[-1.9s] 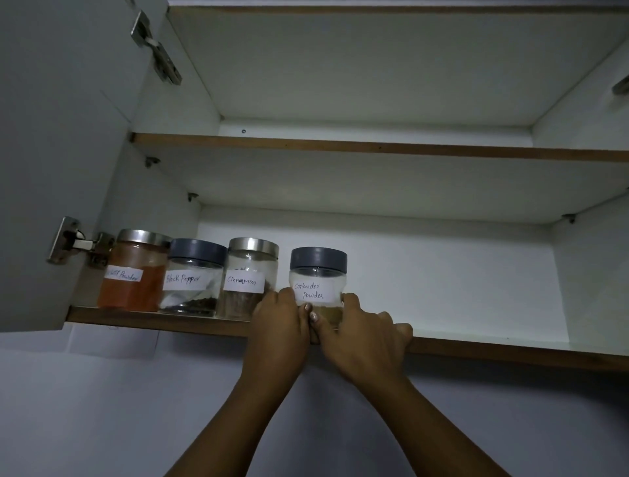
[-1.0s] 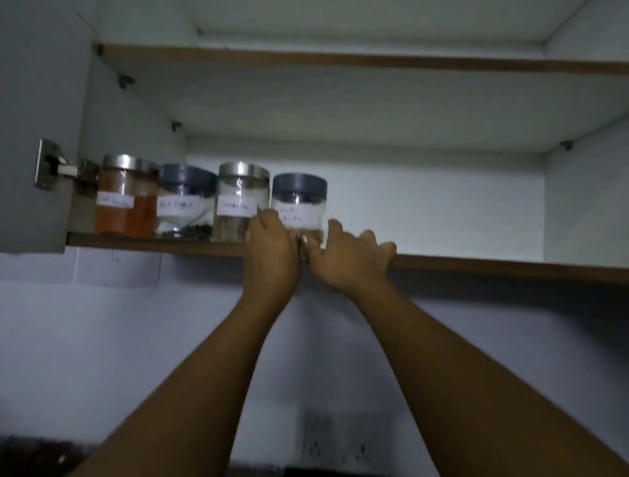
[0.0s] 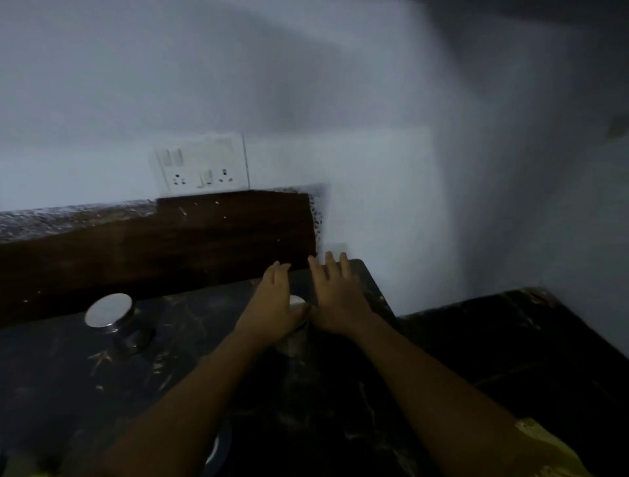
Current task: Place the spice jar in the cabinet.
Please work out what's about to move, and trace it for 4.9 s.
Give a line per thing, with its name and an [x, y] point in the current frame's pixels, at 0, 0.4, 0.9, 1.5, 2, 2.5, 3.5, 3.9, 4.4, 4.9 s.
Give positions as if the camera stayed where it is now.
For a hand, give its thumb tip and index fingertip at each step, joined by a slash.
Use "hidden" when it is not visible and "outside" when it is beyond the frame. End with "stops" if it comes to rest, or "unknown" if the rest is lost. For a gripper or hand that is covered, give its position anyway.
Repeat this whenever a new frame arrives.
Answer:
cinnamon jar with steel lid: [296, 317] [288, 324] [290, 301] [179, 243] outside outside outside outside outside outside
left hand: [311, 301]/[287, 259] [307, 335]/[279, 298] [299, 308]/[275, 269] [101, 233]/[117, 186] outside unknown
right hand: [297, 305]/[311, 253] [299, 346]/[305, 295] [293, 320]/[298, 284] [147, 313]/[190, 188] outside outside outside outside outside [23, 30]/outside

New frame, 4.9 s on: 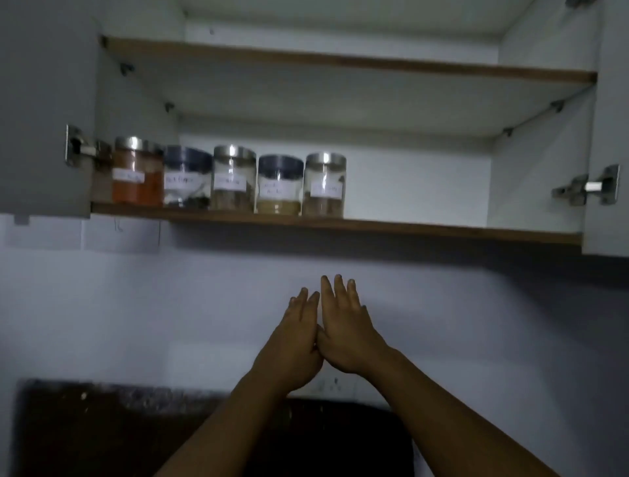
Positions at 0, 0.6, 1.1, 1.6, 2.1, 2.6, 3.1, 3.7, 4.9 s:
garam masala jar with grey lid: outside outside outside outside outside outside outside outside [389, 188]
left hand: [323, 335]/[316, 284] outside outside outside outside outside outside outside/[330, 453] [376, 195]/[368, 170]
right hand: [309, 323]/[324, 274] outside outside outside outside outside outside outside/[386, 421] [380, 205]/[409, 166]

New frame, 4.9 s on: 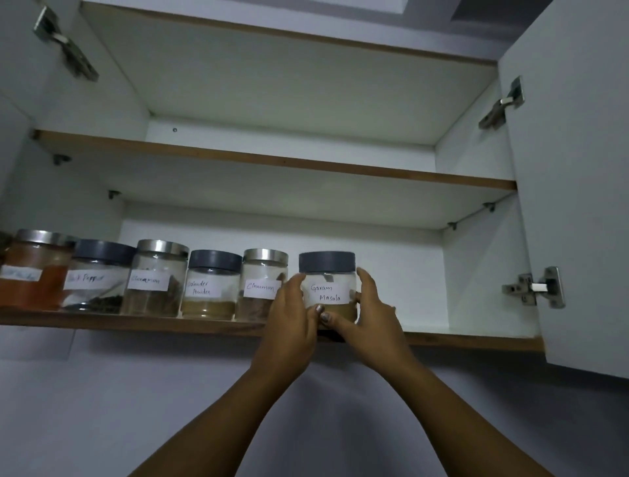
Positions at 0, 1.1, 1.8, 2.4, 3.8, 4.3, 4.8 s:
garam masala jar with grey lid: [327, 290] [314, 290] stops
left hand: [313, 298]/[305, 269] [297, 364]/[308, 345] unknown
right hand: [317, 310]/[349, 265] [302, 345]/[320, 312] unknown

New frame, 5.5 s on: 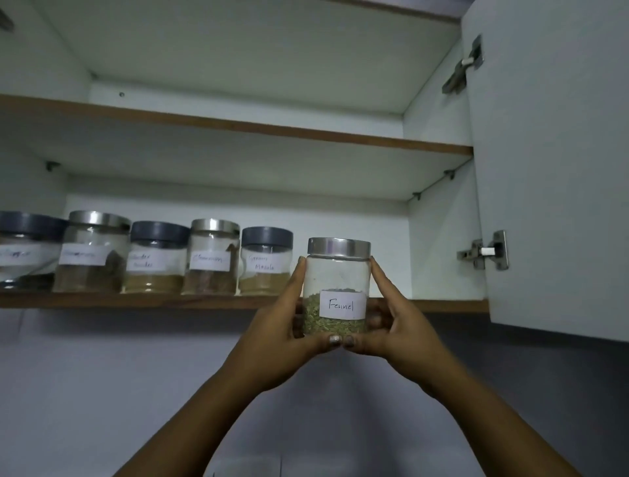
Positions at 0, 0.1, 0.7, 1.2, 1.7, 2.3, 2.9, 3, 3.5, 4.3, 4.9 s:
fennel jar with steel lid: [336, 290] [339, 278] [327, 261] [316, 263] stops
left hand: [338, 336]/[304, 249] [347, 319]/[315, 240] [327, 294]/[310, 250] [310, 290]/[307, 277] [249, 399]/[242, 325] unknown
right hand: [338, 344]/[366, 251] [342, 323]/[366, 245] [324, 295]/[343, 248] [313, 287]/[341, 261] [227, 376]/[254, 319] unknown

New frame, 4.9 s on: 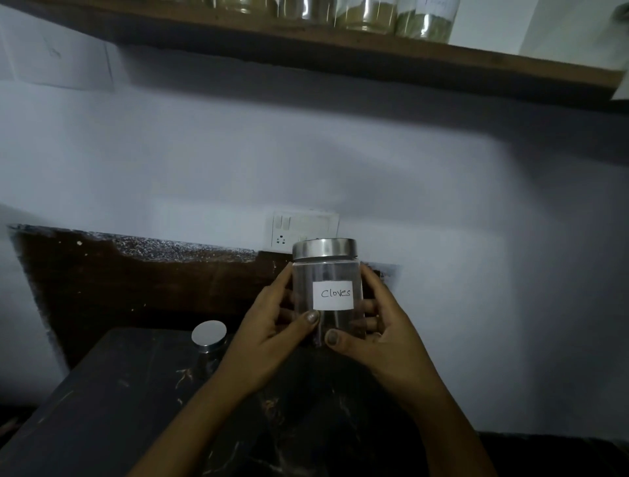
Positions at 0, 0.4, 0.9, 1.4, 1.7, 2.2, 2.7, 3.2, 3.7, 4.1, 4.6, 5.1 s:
cloves jar with steel lid: [327, 292] [377, 235] [516, 54] outside [499, 2] [491, 1] stops
black pepper jar with steel lid: [209, 347] [209, 347] [209, 347] [209, 347] [209, 347] [209, 347] [209, 347] [209, 343] [220, 338] [244, 280] [392, 209] [577, 55]
left hand: [316, 314]/[307, 255] [360, 252]/[346, 205] [498, 90]/[487, 4] [507, 22]/outside [495, 17]/[478, 11] [474, 73]/[485, 44] [257, 273]/[258, 232] [189, 366]/[178, 330] [220, 360]/[209, 319] [265, 298]/[231, 261] [383, 218]/[369, 179] [542, 56]/outside
right hand: [326, 339]/[355, 258] [383, 274]/[413, 207] [498, 104]/[568, 11] [504, 28]/outside [488, 34]/outside [466, 60]/outside [240, 268]/[262, 214] [182, 367]/[215, 312] [204, 345]/[234, 310] [241, 280]/[256, 261] [385, 239]/[409, 192] [553, 84]/[610, 15]

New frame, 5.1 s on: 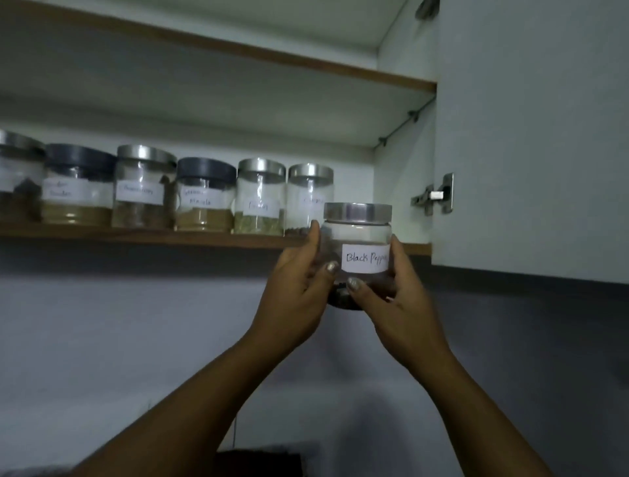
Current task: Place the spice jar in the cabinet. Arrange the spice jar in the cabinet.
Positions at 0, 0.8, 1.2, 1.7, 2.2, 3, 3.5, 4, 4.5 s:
black pepper jar with steel lid: [357, 256] [368, 206] [360, 206] [354, 205] hidden hidden hidden hidden hidden
chilli powder jar with steel lid: outside outside outside outside outside outside outside outside [2, 200]
black pepper jar with grey lid: outside outside outside outside outside outside outside [18, 199] [46, 205]
left hand: [330, 257]/[314, 209] [359, 238]/[358, 208] [354, 253]/[357, 219] [228, 243]/[220, 202] outside outside outside outside outside
right hand: [346, 280]/[371, 225] [358, 217]/[385, 197] [349, 227]/[383, 206] [287, 276]/[335, 234] outside outside outside outside [8, 186]/[22, 183]

